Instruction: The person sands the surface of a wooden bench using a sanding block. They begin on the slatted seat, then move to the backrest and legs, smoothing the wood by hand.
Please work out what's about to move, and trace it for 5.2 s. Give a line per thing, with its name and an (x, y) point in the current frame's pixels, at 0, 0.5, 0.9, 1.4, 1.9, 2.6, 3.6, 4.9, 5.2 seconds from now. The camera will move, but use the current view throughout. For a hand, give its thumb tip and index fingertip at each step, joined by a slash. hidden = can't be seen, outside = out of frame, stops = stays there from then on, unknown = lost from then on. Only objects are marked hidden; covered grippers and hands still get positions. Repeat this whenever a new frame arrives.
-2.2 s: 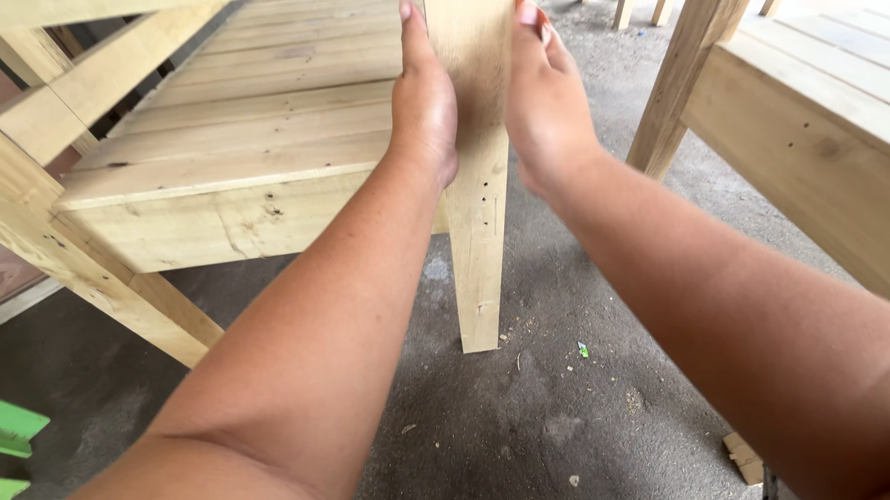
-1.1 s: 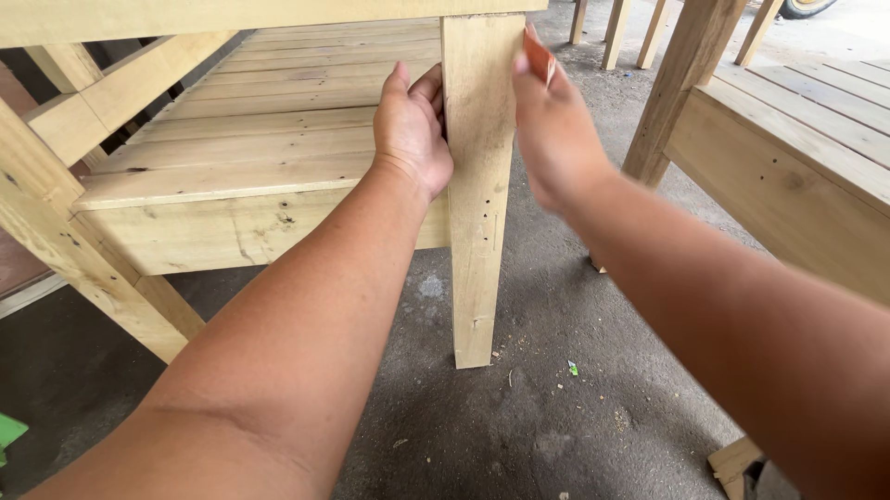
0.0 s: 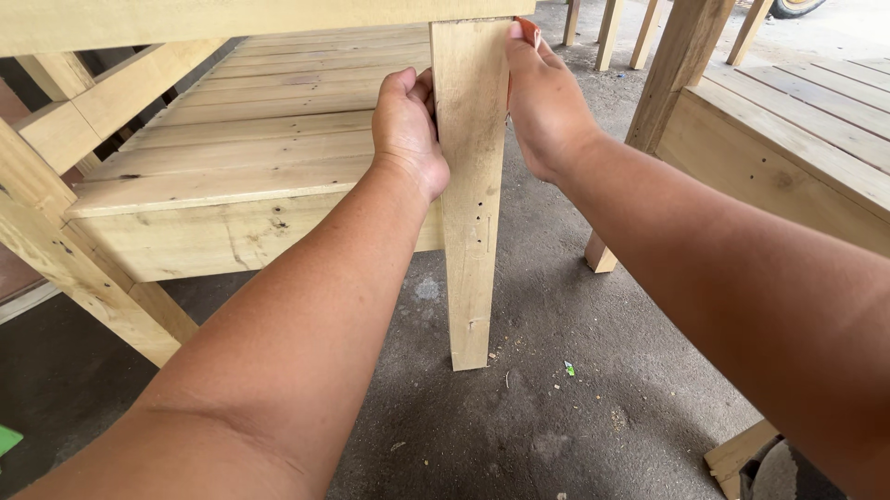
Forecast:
orange folded sandpaper: (527, 32) (531, 54) (526, 58) (527, 73) (530, 63) (535, 45) (522, 31) (518, 22) (525, 21)
left hand: (408, 68)/(457, 62) (418, 67)/(453, 63) (419, 66)/(457, 63) (416, 76)/(445, 69) (423, 75)/(457, 74) (425, 85)/(459, 74) (417, 32)/outside (450, 66)/outside (449, 40)/outside
right hand: (514, 33)/(492, 44) (531, 53)/(509, 63) (521, 34)/(494, 34) (510, 78)/(503, 90) (525, 99)/(516, 111) outside outside outside outside

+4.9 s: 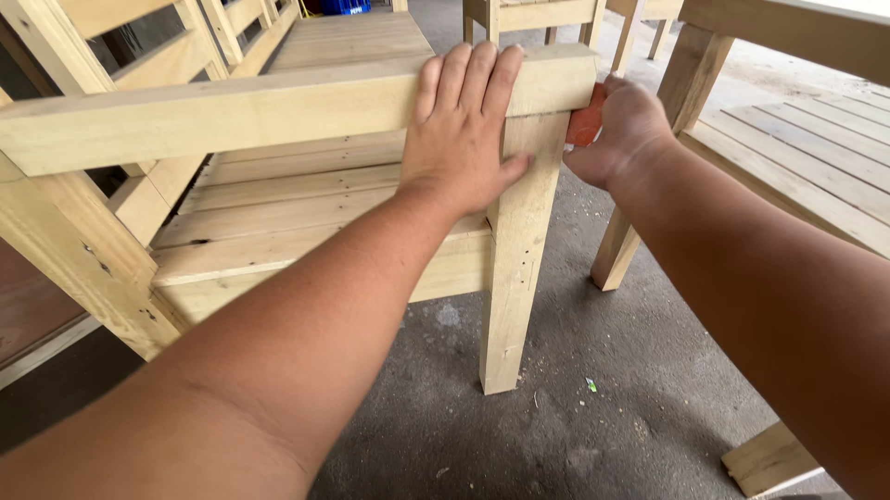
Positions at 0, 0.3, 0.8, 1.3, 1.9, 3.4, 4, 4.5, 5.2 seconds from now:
orange folded sandpaper: (585, 118) (592, 119) (591, 112) (585, 118) (592, 117) (597, 37) (577, 30) (590, 34) (586, 43)
left hand: (527, 152)/(508, 42) (531, 135)/(508, 31) (547, 89)/(524, 46) (548, 89)/(523, 45) (548, 87)/(521, 42) (553, 86)/(522, 51) (553, 87)/(522, 55) (552, 87)/(523, 47) (550, 88)/(524, 43)
right hand: (611, 76)/(575, 76) (636, 74)/(597, 75) (622, 63)/(594, 76) (605, 50)/(577, 61) (627, 75)/(593, 80) (623, 24)/(590, 52) (589, 20)/(566, 35) (597, 37)/(578, 45) (578, 44)/(569, 20)

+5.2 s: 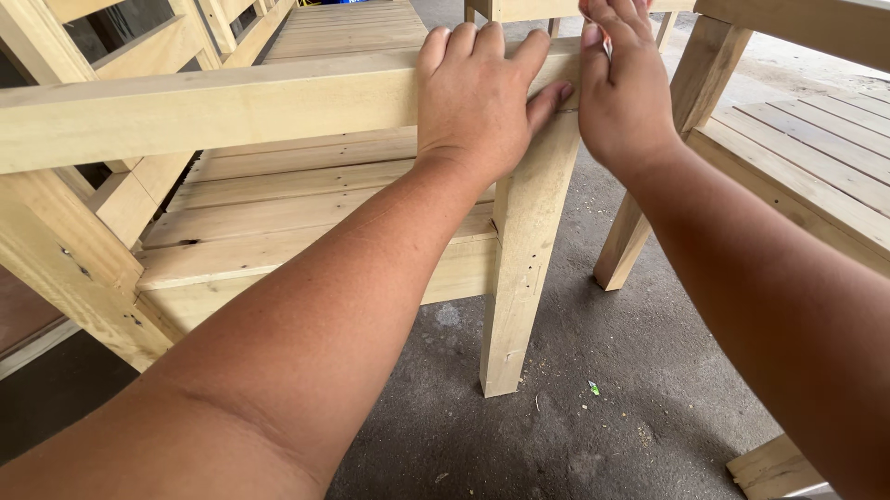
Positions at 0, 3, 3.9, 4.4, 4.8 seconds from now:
orange folded sandpaper: (604, 35) (612, 119) (614, 138) (608, 162) (586, 251)
right hand: (595, 36)/(585, 9) (596, 112)/(567, 134) (604, 140)/(582, 135) (599, 168)/(579, 165) (583, 240)/(559, 247)

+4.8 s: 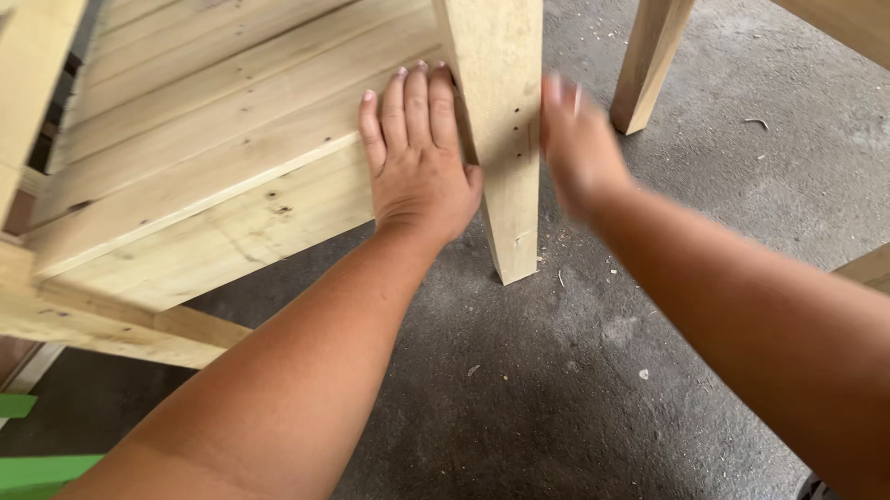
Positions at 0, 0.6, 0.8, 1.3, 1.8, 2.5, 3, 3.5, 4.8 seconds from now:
orange folded sandpaper: (565, 97) (570, 76) (574, 35) (568, 33) (566, 39) (558, 154) (555, 127) (550, 147) (552, 192)
left hand: (473, 164)/(435, 63) (475, 165)/(438, 61) (474, 165)/(437, 61) (471, 164)/(434, 61) (474, 170)/(439, 67) (481, 158)/(444, 68) (492, 233)/(445, 178) (519, 243)/(465, 184) (537, 240)/(484, 179)
right hand: (557, 82)/(530, 100) (577, 56)/(540, 57) (560, 25)/(523, 31) (555, 30)/(520, 37) (582, 28)/(541, 15) (563, 133)/(538, 127) (540, 127)/(532, 138) (545, 162)/(524, 146) (547, 199)/(535, 196)

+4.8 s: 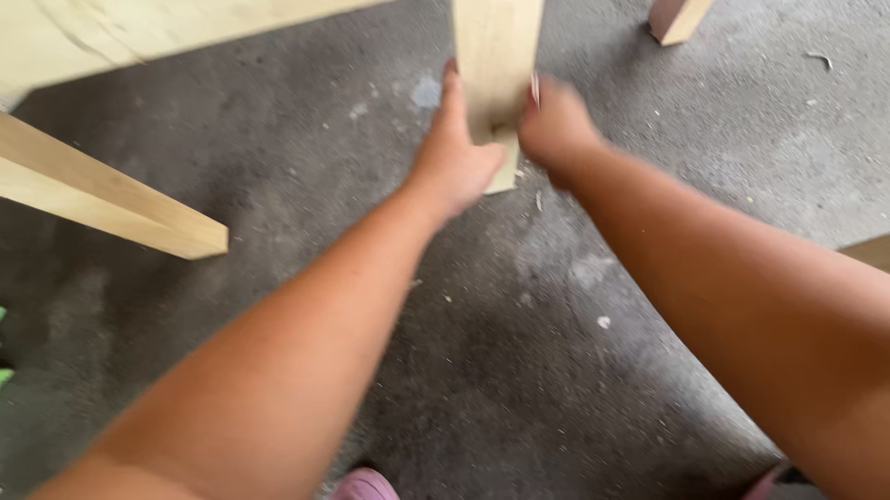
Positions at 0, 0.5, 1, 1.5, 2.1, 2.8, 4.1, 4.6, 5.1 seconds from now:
orange folded sandpaper: (535, 92) (520, 141) (531, 51) (548, 100) (529, 123) (532, 85) hidden (448, 159) (451, 145)
left hand: (498, 147)/(447, 48) (501, 167)/(449, 96) (481, 183)/(446, 112) (488, 204)/(454, 132) (495, 213)/(466, 149) (475, 167)/(455, 129) (429, 90)/(443, 71) (455, 147)/(465, 117) (447, 109)/(469, 94)
right hand: (527, 99)/(515, 95) (513, 157)/(501, 123) (524, 76)/(517, 38) (538, 111)/(531, 100) (523, 140)/(512, 122) (507, 106)/(514, 65) (504, 152)/(519, 56) (508, 164)/(511, 64) (510, 167)/(502, 76)

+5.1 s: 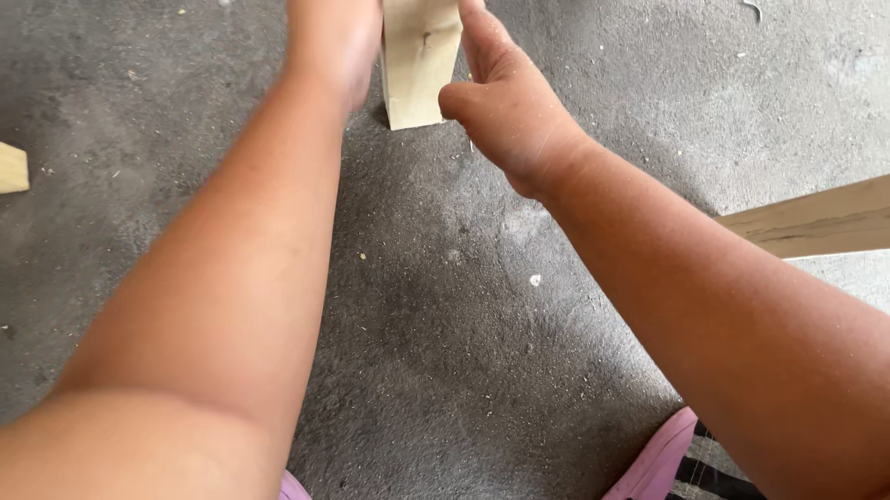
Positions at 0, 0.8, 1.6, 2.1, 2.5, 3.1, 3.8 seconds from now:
orange folded sandpaper: (374, 71) (381, 35) (378, 49) (380, 75) (390, 29) outside outside
left hand: (370, 21)/(399, 3) (396, 71)/(380, 13) (387, 28)/(407, 30) (386, 57)/(382, 31) outside outside outside
right hand: (453, 109)/outside (456, 111)/outside (509, 54)/(519, 18) (519, 44)/(516, 42) (549, 22)/(510, 23) (521, 26)/(509, 37) (536, 9)/(511, 15)

